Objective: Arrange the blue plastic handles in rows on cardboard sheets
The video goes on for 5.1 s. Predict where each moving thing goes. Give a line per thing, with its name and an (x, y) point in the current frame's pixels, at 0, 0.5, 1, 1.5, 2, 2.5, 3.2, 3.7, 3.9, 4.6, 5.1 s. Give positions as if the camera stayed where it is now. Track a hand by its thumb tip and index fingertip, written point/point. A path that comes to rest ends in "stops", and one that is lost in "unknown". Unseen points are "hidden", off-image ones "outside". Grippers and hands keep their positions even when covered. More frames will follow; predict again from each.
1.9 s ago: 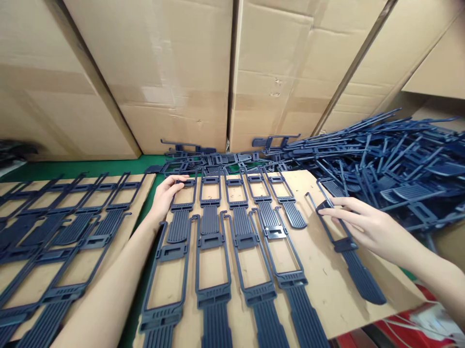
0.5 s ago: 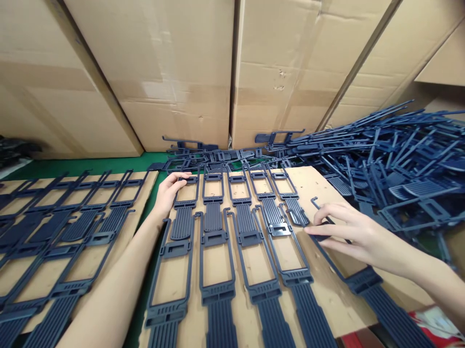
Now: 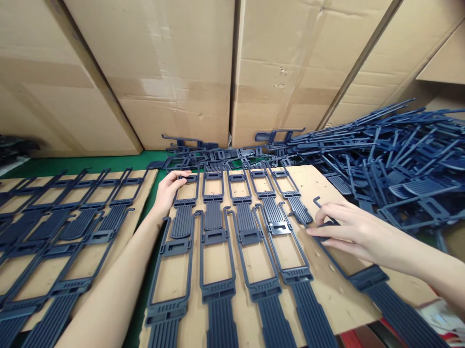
blue plastic handle: (354, 265) (340, 261) (333, 255) (326, 249) stops
blue plastic handle: hidden hidden hidden hidden (241, 158) (227, 160) (243, 126) (328, 160) (337, 183) (341, 199) (337, 200)
right hand: (324, 240)/(308, 236) (318, 237)/(303, 230) (314, 231)/(298, 226) (318, 209)/(303, 206) (260, 148)/(256, 150) (238, 159)/(236, 161) (252, 132)/(255, 132) (328, 165)/(333, 166) (343, 187)/(342, 185) (348, 204)/(342, 201) (337, 210)/(332, 204)

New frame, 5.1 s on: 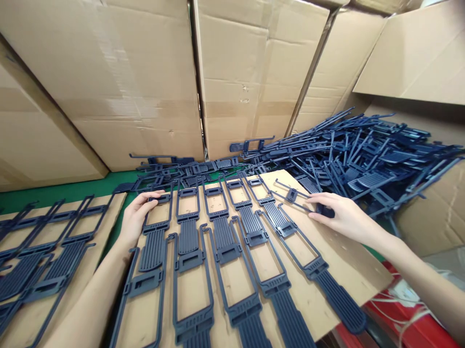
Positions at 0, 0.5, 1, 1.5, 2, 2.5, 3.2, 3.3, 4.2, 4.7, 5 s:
blue plastic handle: (308, 203) (297, 193) (285, 190) (284, 191) (280, 187) stops
blue plastic handle: hidden hidden hidden hidden hidden (209, 170) (200, 172) (200, 172) (300, 169) (332, 225) (327, 228)
right hand: (310, 213)/(306, 206) (290, 197)/(294, 189) (274, 191)/(280, 180) (274, 189)/(279, 183) (276, 160)/(277, 160) (229, 171)/(228, 169) (207, 176)/(203, 168) (206, 175)/(202, 167) (301, 193)/(301, 154) (317, 226)/(322, 212) (313, 231)/(317, 216)

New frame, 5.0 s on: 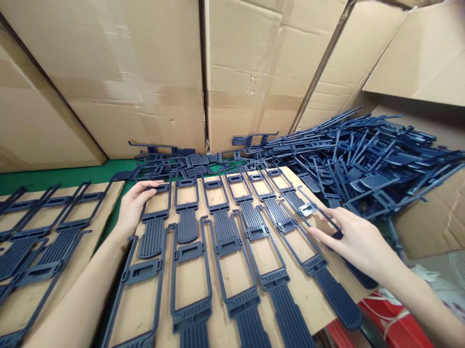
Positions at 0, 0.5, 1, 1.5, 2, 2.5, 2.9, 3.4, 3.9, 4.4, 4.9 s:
blue plastic handle: (327, 226) (326, 227) (323, 236) stops
blue plastic handle: hidden hidden hidden (341, 211) (341, 211) (321, 196) (328, 174) (298, 181) stops
left hand: (158, 190)/(158, 187) (158, 189)/(158, 188) (157, 189)/(158, 187) (148, 181)/(149, 178) (294, 220)/(296, 210) (311, 228)/(314, 206) (310, 227)/(312, 206) (311, 226)/(310, 208) (311, 227)/(306, 209) (312, 227)/(304, 211) unknown
right hand: (312, 229)/(317, 214) (313, 229)/(321, 216) (323, 221)/(319, 219) (349, 221)/(344, 220) (350, 212)/(343, 210) (324, 196)/(318, 188) (336, 183)/(331, 172) (298, 188)/(289, 183) (295, 188)/(286, 183) stops

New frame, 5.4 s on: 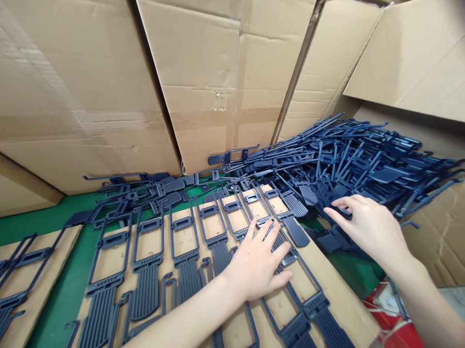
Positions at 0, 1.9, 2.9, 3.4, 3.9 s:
blue plastic handle: (336, 213) (341, 205) (319, 289) (338, 280) (337, 278)
right hand: (327, 209)/(333, 208) (361, 201)/(372, 173) (309, 289)/(297, 279) (320, 272)/(315, 261) (334, 256)/(315, 256)

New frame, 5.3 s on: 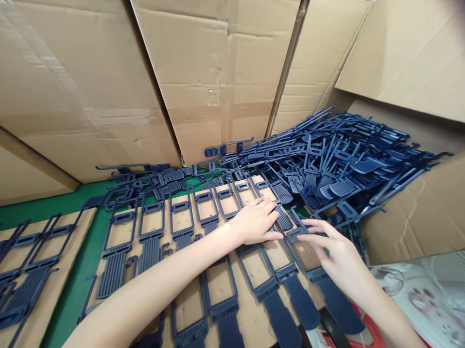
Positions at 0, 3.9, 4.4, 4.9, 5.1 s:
blue plastic handle: (279, 257) (279, 257) (279, 257) (279, 257) (248, 293)
blue plastic handle: (309, 258) (284, 269) (274, 276) (290, 266) (288, 263)
cardboard sheet with handles: (201, 269) (203, 273) (198, 278) (192, 285) (192, 285)
right hand: (313, 239)/(297, 241) (303, 283)/(296, 281) (282, 281)/(286, 260) (300, 260)/(295, 253) (298, 256)/(292, 248)

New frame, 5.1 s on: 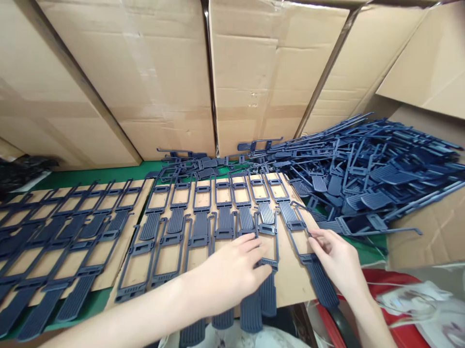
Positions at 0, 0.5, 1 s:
blue plastic handle: (267, 250) (281, 251) (283, 253)
left hand: (258, 274)/(272, 272) (294, 262)/(298, 250) (290, 283)/(298, 255)

